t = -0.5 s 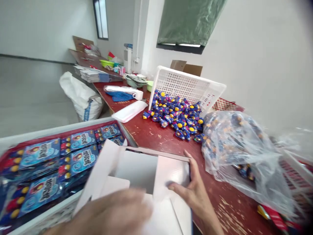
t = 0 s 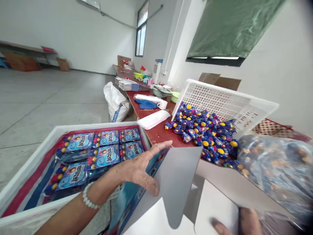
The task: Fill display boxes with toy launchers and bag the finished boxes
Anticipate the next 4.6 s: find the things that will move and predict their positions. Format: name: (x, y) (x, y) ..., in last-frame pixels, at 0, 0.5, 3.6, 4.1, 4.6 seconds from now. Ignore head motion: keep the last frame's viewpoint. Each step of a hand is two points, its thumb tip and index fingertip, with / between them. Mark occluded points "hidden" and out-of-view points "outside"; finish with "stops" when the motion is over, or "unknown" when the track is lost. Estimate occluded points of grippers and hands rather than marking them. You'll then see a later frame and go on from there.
blue display box with white lid: (179, 196) (179, 202) hidden (206, 180) (209, 190)
left hand: (162, 191)/(171, 143) (167, 172)/(183, 151) unknown

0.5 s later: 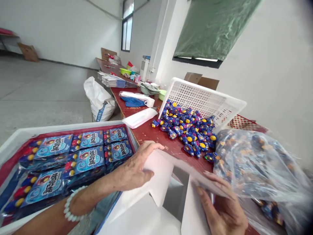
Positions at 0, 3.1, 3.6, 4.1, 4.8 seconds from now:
blue display box with white lid: (164, 199) hidden (248, 205) (264, 217) (225, 196)

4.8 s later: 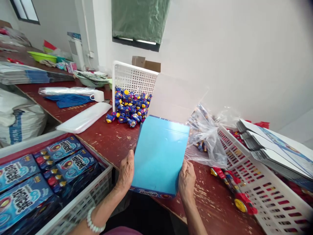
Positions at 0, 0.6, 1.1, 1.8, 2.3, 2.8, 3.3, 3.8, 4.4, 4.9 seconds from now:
blue display box with white lid: (159, 155) (157, 159) (155, 161) (155, 165) (152, 165) (159, 158) stops
red toy launcher with tube: (243, 202) (243, 202) (243, 202) (243, 202) (243, 202) (227, 191) (212, 181) (184, 166) (177, 141) (158, 137)
left hand: (132, 149)/(138, 146) (140, 151)/(142, 146) (138, 152)/(141, 146) (142, 158)/(145, 148) (162, 193)/(164, 173) unknown
right hand: (185, 161)/(179, 160) (190, 150)/(190, 139) (175, 135)/(171, 140) (170, 142)/(170, 146) unknown

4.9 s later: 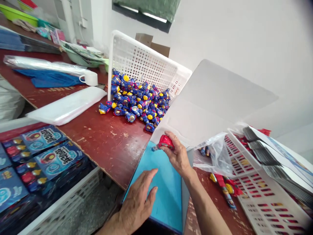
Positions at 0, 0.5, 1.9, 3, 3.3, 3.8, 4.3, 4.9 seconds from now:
red toy launcher with tube: (165, 142) (159, 140) stops
red toy launcher with tube: (221, 182) (221, 182) (191, 187) (178, 147) (171, 145) (174, 148) stops
red toy launcher with tube: (233, 189) (233, 189) (233, 189) (233, 189) (233, 189) (234, 185) (234, 207) (198, 203)
left hand: (154, 187)/(158, 170) (155, 183)/(158, 169) (184, 198)/(188, 213) (158, 168)/(155, 151) (158, 167)/(155, 150) (159, 169)/(157, 152) (179, 185)/(177, 167) (184, 189)/(178, 189)
right hand: (161, 146)/(164, 133) (156, 144)/(155, 130) (213, 215)/(202, 167) (174, 152)/(180, 139) (167, 149)/(171, 136) (230, 179)/(232, 176) (241, 209)/(237, 197) outside/(208, 187)

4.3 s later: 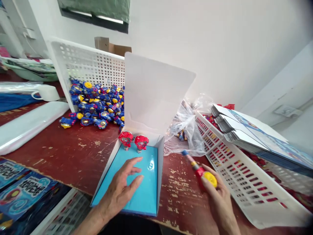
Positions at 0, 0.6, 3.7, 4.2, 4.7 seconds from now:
red toy launcher with tube: (204, 178) (159, 187) hidden hidden (131, 134)
left hand: (141, 175)/(142, 159) (138, 177)/(138, 179) unknown
right hand: (202, 177)/(202, 168) (163, 211)/(163, 168) unknown

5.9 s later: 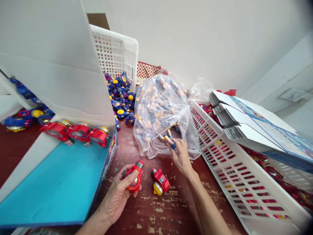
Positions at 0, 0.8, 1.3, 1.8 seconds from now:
red toy launcher body: (134, 177) (130, 203) (132, 187) (136, 167)
blue and yellow launcher tube: (169, 142) (157, 196) (159, 184) (146, 160)
left hand: (138, 170)/(135, 168) (139, 208)/(140, 205) (144, 196)/(146, 187) (140, 170)/(145, 158)
right hand: (170, 148)/(168, 140) (154, 197)/(152, 195) (163, 189)/(159, 182) (168, 138)/(169, 135)

